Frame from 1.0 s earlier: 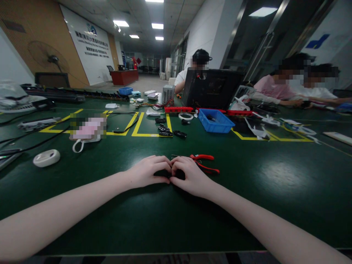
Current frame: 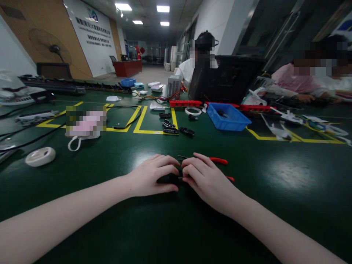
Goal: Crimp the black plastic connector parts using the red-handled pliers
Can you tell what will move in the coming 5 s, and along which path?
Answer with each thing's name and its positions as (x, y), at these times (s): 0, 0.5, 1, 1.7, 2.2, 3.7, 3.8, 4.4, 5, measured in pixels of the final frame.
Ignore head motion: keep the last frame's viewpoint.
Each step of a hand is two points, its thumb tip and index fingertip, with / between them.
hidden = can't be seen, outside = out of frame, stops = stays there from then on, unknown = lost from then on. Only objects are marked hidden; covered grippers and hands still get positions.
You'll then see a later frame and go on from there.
black plastic connector part: (172, 178) (172, 173) (170, 177) (173, 181) (172, 182) (170, 174) stops
small metal pin: (180, 178) (178, 173) (186, 168) hidden hidden (180, 171) (180, 171) (178, 175) hidden
left hand: (176, 188)/(178, 177) (177, 171)/(178, 174) (177, 188)/(180, 176) (177, 191)/(182, 175) (176, 190)/(182, 179) (176, 186)/(180, 171) (175, 186)/(180, 170) (174, 183)/(182, 160) (174, 180)/(182, 166)
right hand: (185, 175)/(183, 180) (183, 173)/(179, 175) (190, 165)/(189, 168) (188, 176)/(185, 179) (186, 176)/(183, 180) stops

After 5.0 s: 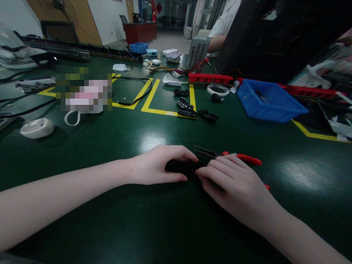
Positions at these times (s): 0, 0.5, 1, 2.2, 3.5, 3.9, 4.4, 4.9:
red-handled pliers: (227, 156) (227, 156) (227, 156) (227, 156) (227, 156) (228, 161) (233, 157) (238, 165)
black plastic connector part: (183, 167) (184, 168) (185, 169) (183, 169) (192, 175) (196, 166) (196, 163) (189, 159)
left hand: (187, 179)/(200, 162) (188, 180)/(198, 160) (188, 182)/(196, 165) (190, 181)/(197, 165) (188, 185)/(197, 181) (193, 174)/(199, 170) (197, 176)/(197, 167) (194, 174)/(193, 164)
right hand: (204, 173)/(198, 177) (204, 171)/(199, 176) (205, 172)/(200, 177) (199, 174)/(198, 181) (311, 248)/(263, 212) (232, 172)/(234, 147) (235, 165)/(239, 147) (242, 172)/(245, 152)

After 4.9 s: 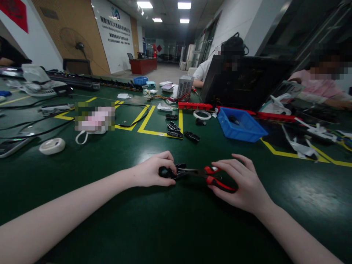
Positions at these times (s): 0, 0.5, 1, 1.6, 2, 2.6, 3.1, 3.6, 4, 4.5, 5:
black plastic connector part: (172, 172) (173, 172) (173, 174) (180, 175) (180, 175) (179, 174) (178, 174) stops
left hand: (175, 184)/(176, 176) (175, 184)/(176, 176) (175, 181)/(179, 175) (174, 176)/(180, 175) (172, 175)/(179, 173) (175, 174)/(180, 171) (175, 176)/(184, 166) (174, 182)/(176, 175) stops
right hand: (213, 183)/(213, 166) (207, 186)/(207, 170) (209, 187)/(208, 172) (210, 185)/(208, 172) (208, 184)/(206, 170) (209, 184)/(209, 170) (207, 185)/(207, 172) (208, 185)/(207, 172) (208, 185)/(205, 171) (207, 185)/(205, 169) (209, 185)/(208, 171)

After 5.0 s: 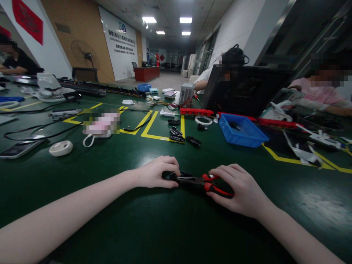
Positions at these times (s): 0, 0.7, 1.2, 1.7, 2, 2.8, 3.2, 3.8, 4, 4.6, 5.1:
left hand: (177, 186)/(178, 180) (177, 185)/(179, 178) (178, 185)/(180, 178) (178, 185)/(180, 179) (178, 185)/(180, 179) (201, 224)/(220, 219) unknown

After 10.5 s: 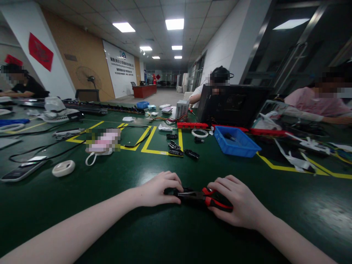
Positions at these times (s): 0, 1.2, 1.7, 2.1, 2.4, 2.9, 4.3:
right hand: (212, 203)/(207, 189) (214, 199)/(209, 182) (213, 201)/(209, 185) (212, 203)/(209, 187) stops

